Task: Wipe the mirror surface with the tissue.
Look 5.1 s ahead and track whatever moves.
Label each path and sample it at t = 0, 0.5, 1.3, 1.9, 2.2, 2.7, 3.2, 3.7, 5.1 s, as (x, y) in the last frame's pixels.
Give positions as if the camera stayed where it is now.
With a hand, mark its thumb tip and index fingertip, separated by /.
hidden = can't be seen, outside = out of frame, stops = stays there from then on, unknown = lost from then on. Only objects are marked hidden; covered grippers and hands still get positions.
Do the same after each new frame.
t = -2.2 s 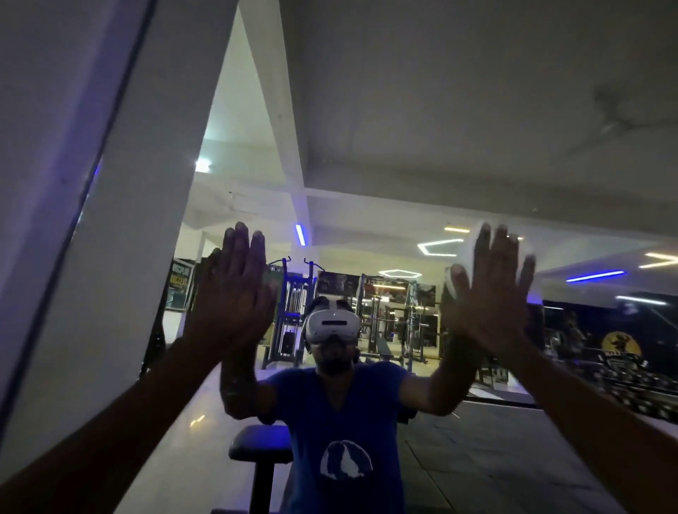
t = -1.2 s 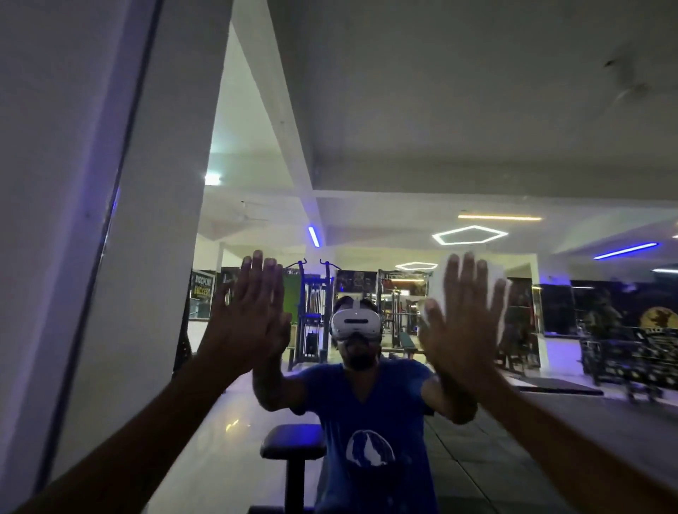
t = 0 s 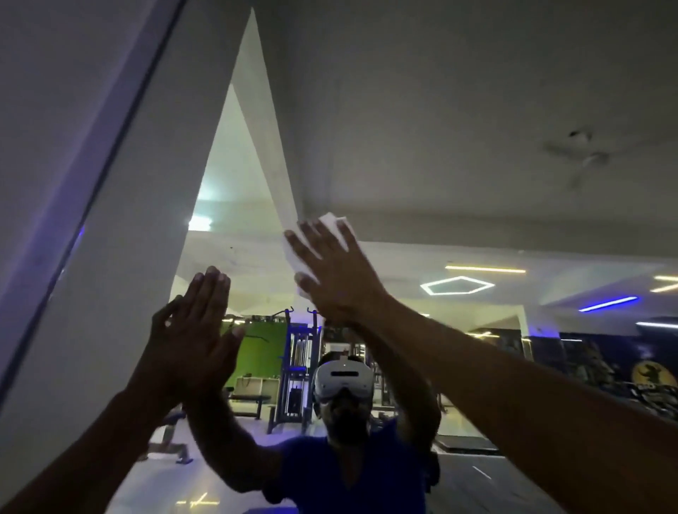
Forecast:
white folded tissue: (321, 254) (419, 274) (422, 278) (208, 309) (274, 258) (138, 309) (141, 347) (203, 376) outside
left hand: (239, 322)/(226, 283) (311, 318)/(289, 271) (294, 334)/(282, 282) (37, 479)/outside (40, 379)/(33, 340) (43, 373)/(47, 324) (31, 380)/(36, 330) (85, 432)/(84, 377) outside
right hand: (306, 271)/(300, 231) (379, 286)/(393, 242) (387, 287)/(399, 243) (156, 345)/(167, 291) (232, 268)/(259, 231) (104, 330)/(121, 286) (90, 377)/(111, 321) (139, 388)/(185, 328) outside

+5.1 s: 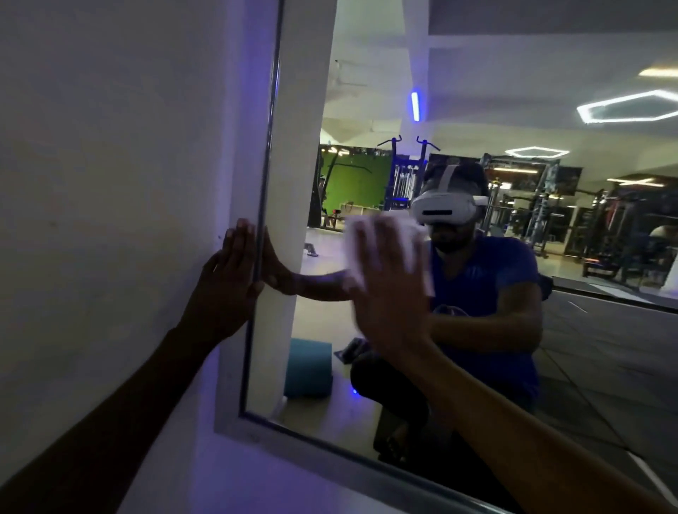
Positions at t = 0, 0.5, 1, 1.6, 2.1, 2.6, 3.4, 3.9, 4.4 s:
white folded tissue: (388, 254) (363, 257) (366, 277) (453, 308) (398, 248) (451, 351) (361, 346) (370, 391) (415, 363)
left hand: (259, 277)/(248, 227) (253, 280)/(247, 228) (248, 285)/(245, 232) (248, 285)/(246, 232) (237, 298)/(248, 235) (236, 312)/(238, 264) (241, 346)/(239, 296) (237, 345)/(239, 296) (311, 368)/(286, 323)
right hand: (349, 272)/(362, 221) (325, 278)/(334, 226) (331, 304)/(336, 250) (413, 326)/(433, 274) (348, 250)/(385, 208) (409, 359)/(441, 321) (323, 361)/(341, 318) (334, 410)/(350, 364) (384, 382)/(403, 337)

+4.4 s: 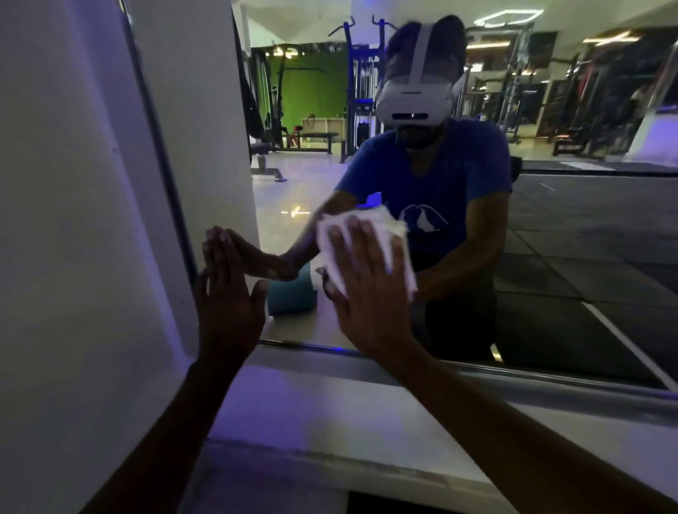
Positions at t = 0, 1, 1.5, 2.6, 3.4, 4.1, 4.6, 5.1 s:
white folded tissue: (366, 252) (383, 308) (447, 245) (602, 135) (530, 122) (588, 49) (302, 221) (275, 270)
left hand: (262, 279)/(222, 238) (341, 315)/(296, 279) (382, 250)/(354, 200) (403, 210)/(375, 152) (423, 130)/(407, 62) (338, 175)/(307, 107) (268, 267)/(228, 231) (237, 315)/(204, 279)
right hand: (338, 278)/(348, 227) (359, 339)/(358, 291) (411, 268)/(428, 212) (532, 165)/(579, 91) (468, 149)/(515, 65) (507, 98)/(556, 4) (281, 250)/(267, 197) (256, 297)/(247, 250)

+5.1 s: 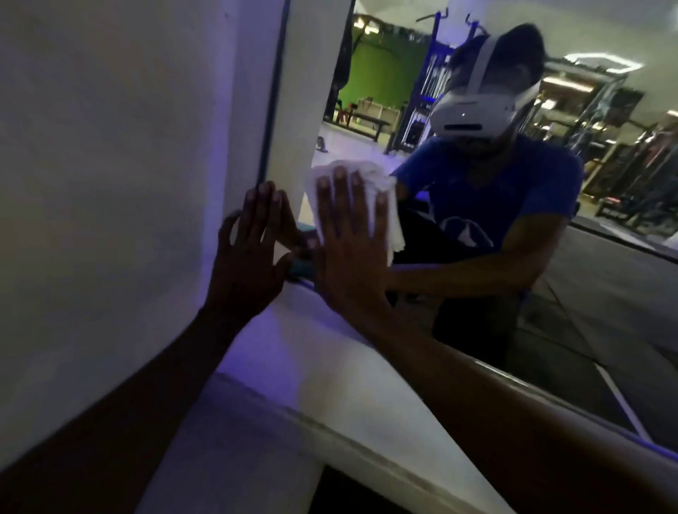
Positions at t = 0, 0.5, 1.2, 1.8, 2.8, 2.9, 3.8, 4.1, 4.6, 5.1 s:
white folded tissue: (356, 208) (428, 277) (357, 196) outside outside outside outside outside outside outside
left hand: (289, 246)/(272, 194) (280, 275)/(261, 227) (203, 243)/(217, 186) (273, 118)/(265, 53) outside outside outside outside outside (298, 48)/outside
right hand: (323, 231)/(335, 175) (376, 277)/(432, 252) (325, 222)/(348, 162) (381, 3)/outside outside outside outside outside outside outside

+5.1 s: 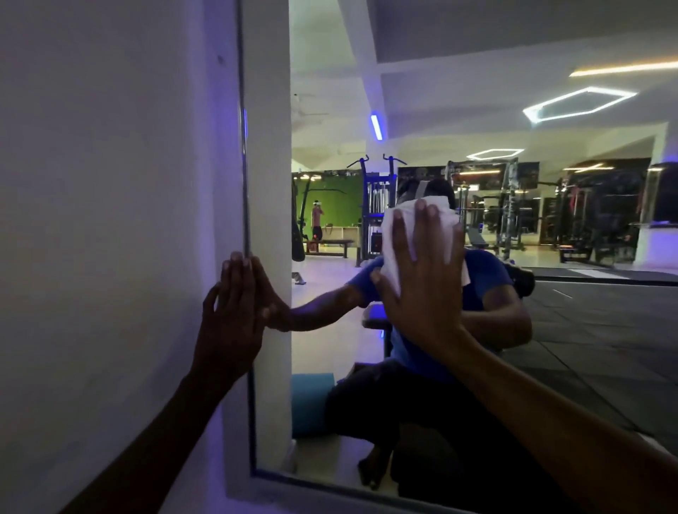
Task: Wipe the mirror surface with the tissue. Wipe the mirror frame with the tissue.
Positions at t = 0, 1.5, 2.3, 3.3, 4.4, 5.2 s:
white folded tissue: (424, 242) outside hidden outside outside outside
left hand: (259, 308)/(241, 262) outside unknown
right hand: (378, 264)/(403, 212) outside unknown

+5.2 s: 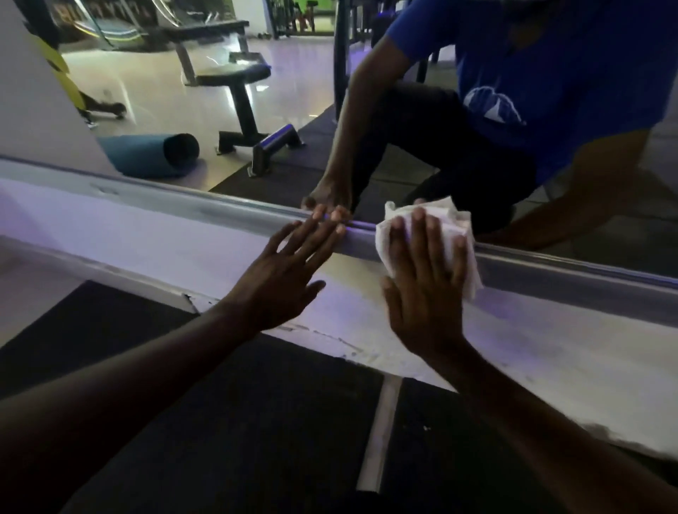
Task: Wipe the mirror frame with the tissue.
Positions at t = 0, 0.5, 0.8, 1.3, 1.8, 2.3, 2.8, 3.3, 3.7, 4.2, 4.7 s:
white folded tissue: (428, 246) (287, 214) (277, 215) (175, 194) (173, 191) (172, 191) (101, 184) (11, 166) outside outside outside
left hand: (324, 279)/(336, 225) (199, 250)/(188, 197) (113, 212)/(86, 173) (106, 207)/(65, 167) (107, 210)/(74, 174) (63, 219)/(57, 172) (22, 207)/(16, 164) outside outside outside outside
right hand: (388, 271)/(403, 226) (278, 237)/(256, 201) (257, 225)/(264, 187) (165, 224)/(154, 178) (163, 212)/(153, 175) (149, 200)/(160, 165) (86, 204)/(80, 163) (6, 187)/outside outside outside outside

